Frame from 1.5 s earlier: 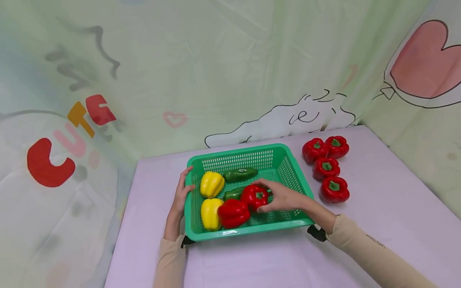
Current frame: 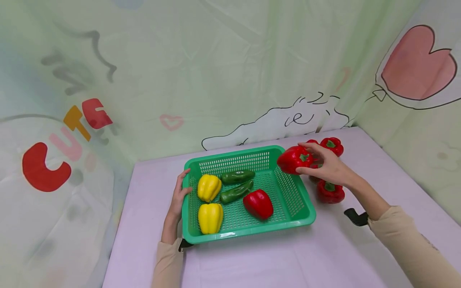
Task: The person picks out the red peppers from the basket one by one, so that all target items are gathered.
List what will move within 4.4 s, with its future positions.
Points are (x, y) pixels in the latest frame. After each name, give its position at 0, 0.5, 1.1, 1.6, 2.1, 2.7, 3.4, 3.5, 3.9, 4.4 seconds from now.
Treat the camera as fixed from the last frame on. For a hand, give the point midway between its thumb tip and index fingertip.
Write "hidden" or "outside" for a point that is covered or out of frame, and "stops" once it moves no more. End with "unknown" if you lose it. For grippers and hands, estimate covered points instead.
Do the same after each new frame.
red bell pepper: (295, 160) (325, 150) (348, 151) (350, 159) (346, 163) stops
right hand: (309, 157) (339, 146) (363, 146) (364, 154) (359, 159) (358, 159) (357, 160) (358, 159) (360, 160) (364, 155)

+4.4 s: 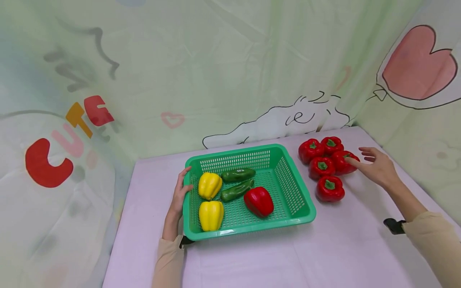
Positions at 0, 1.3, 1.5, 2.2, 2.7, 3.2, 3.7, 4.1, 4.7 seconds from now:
right hand: (364, 154) (288, 164) (277, 168) (269, 183) (268, 189) (266, 193) (262, 199) (263, 205) (264, 207)

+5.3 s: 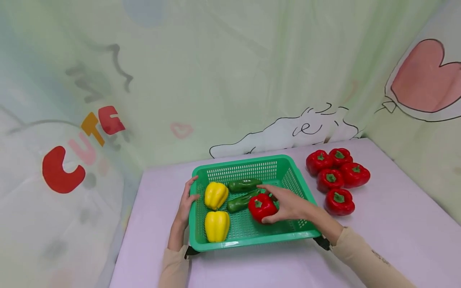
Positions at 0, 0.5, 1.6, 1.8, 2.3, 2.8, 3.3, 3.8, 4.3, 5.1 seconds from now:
red bell pepper: (263, 208) (269, 196) (307, 179) (316, 178) (355, 173) (380, 178) (380, 192) (376, 195) (372, 198) (370, 198)
right hand: (271, 203) (279, 195) (319, 178) (328, 176) (367, 172) (392, 177) (395, 190) (392, 194) (388, 196) (384, 195)

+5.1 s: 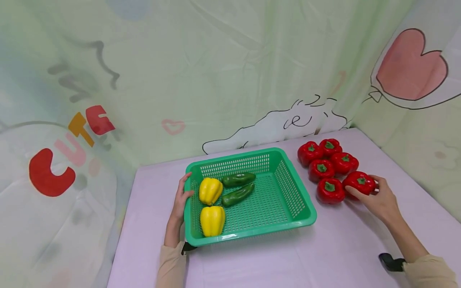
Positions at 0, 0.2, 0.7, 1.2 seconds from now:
right hand: (372, 182) (373, 182) (376, 174) (368, 159)

